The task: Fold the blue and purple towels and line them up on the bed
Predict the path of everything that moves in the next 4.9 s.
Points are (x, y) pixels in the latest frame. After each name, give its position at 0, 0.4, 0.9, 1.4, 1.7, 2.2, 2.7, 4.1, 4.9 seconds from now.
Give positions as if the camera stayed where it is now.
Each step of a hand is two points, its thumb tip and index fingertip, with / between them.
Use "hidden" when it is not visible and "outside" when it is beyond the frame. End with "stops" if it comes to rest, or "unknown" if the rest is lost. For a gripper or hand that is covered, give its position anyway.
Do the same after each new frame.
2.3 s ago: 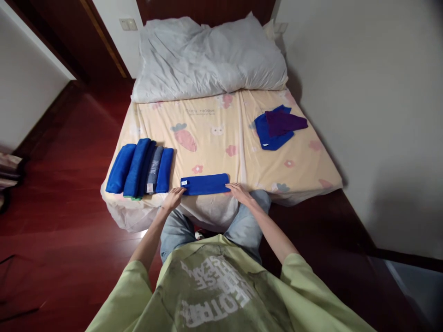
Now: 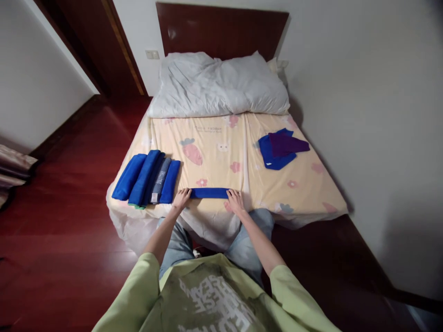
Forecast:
small blue towel: (209, 193) (207, 197) (189, 197) (161, 182) stops
long blue towel: (275, 155) (275, 155) (275, 155) (275, 155) (275, 155) (275, 155) (275, 155) (275, 155) (315, 125)
left hand: (188, 197)/(192, 191) (184, 206)/(190, 201) (174, 222)/(178, 215) (157, 206)/(160, 199) (159, 207)/(164, 198) (168, 231)/(173, 223) (177, 229)/(180, 229) unknown
right hand: (228, 199)/(226, 192) (234, 195)/(227, 190) (210, 176)/(203, 177) (169, 161)/(166, 163) (171, 164)/(166, 164) (232, 200)/(229, 195) (255, 218)/(256, 223) (265, 165)/(265, 164) (367, 77)/(384, 62)

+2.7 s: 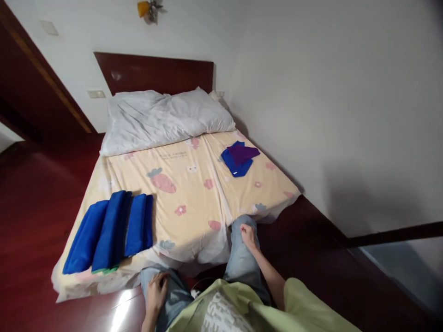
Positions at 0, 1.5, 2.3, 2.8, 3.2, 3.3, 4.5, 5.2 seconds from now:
long blue towel: (235, 163) (235, 163) (256, 139) (256, 158) (230, 211) (228, 215) (191, 245) (204, 224)
right hand: (241, 229)/(242, 233) (233, 177)/(233, 176) (272, 107)/(277, 98) (287, 104)/(286, 99) (229, 178)/(236, 177) (223, 188)/(230, 186) (251, 220)/(247, 218) (275, 193)/(274, 193)

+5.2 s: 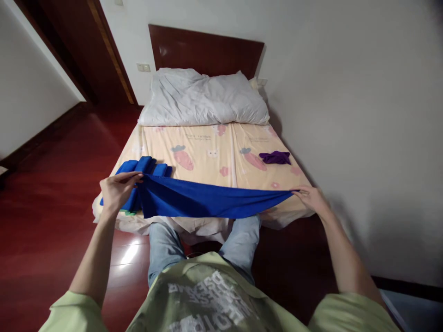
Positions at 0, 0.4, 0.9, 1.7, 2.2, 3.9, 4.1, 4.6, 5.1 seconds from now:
long blue towel: (211, 200) (228, 181) (236, 183) (233, 154) (228, 188) (223, 183) (223, 181) (223, 183) (226, 184)
left hand: (142, 174)/(140, 172) (147, 161)/(146, 158) (158, 156)/(154, 153) (161, 149)/(160, 148) (182, 207)/(183, 210) (190, 167)/(187, 163) (199, 184)/(197, 177) (183, 206)/(181, 199) (178, 211)/(180, 203)
right hand: (291, 192)/(291, 193) (319, 182)/(316, 180) (339, 181)/(338, 181) (309, 163)/(309, 160) (278, 203)/(277, 204) (257, 170)/(260, 165) (251, 181)/(251, 175) (274, 200)/(275, 198) (278, 201)/(278, 198)

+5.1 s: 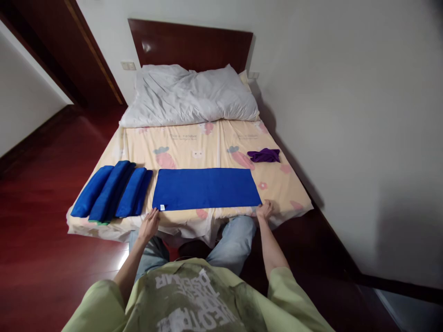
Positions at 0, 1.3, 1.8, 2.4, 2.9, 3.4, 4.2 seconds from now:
left hand: (156, 219)/(159, 210) (174, 247)/(178, 247) (174, 248)/(179, 248) (175, 248)/(179, 248) (192, 206)/(193, 210) (206, 171)/(207, 173) (209, 171)/(208, 174)
right hand: (262, 203)/(263, 200) (208, 214)/(209, 213) (209, 209)/(208, 208) stops

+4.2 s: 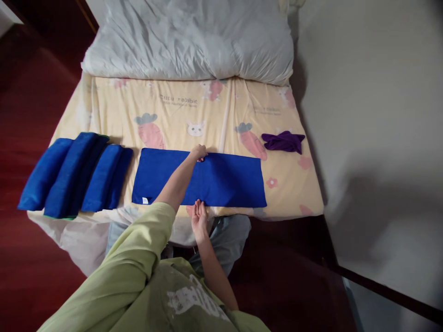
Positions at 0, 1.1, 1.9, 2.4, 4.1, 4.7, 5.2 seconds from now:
long blue towel: (201, 179) (201, 179) (208, 156) (150, 168) hidden hidden (168, 195)
left hand: (207, 156)/(205, 160) (205, 149)/(205, 153) (133, 78)/(139, 98) outside unknown
right hand: (203, 204)/(200, 202) (203, 206)/(201, 203) (282, 189)/(281, 186) (242, 146)/(250, 157) unknown

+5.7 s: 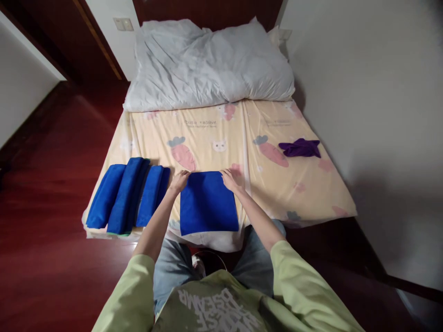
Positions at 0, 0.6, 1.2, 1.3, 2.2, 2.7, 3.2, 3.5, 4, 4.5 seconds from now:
long blue towel: (208, 201) (208, 202) (208, 201) (208, 201) (208, 199) (208, 187) stops
left hand: (186, 178)/(192, 175) (186, 176)/(190, 177) (186, 172)/(187, 172) (186, 173)/(187, 172) (184, 172)/(184, 173) (185, 159)/(185, 160) (201, 168)/(198, 161) (201, 169)/(197, 161) (203, 174)/(199, 164) (201, 202)/(199, 190)

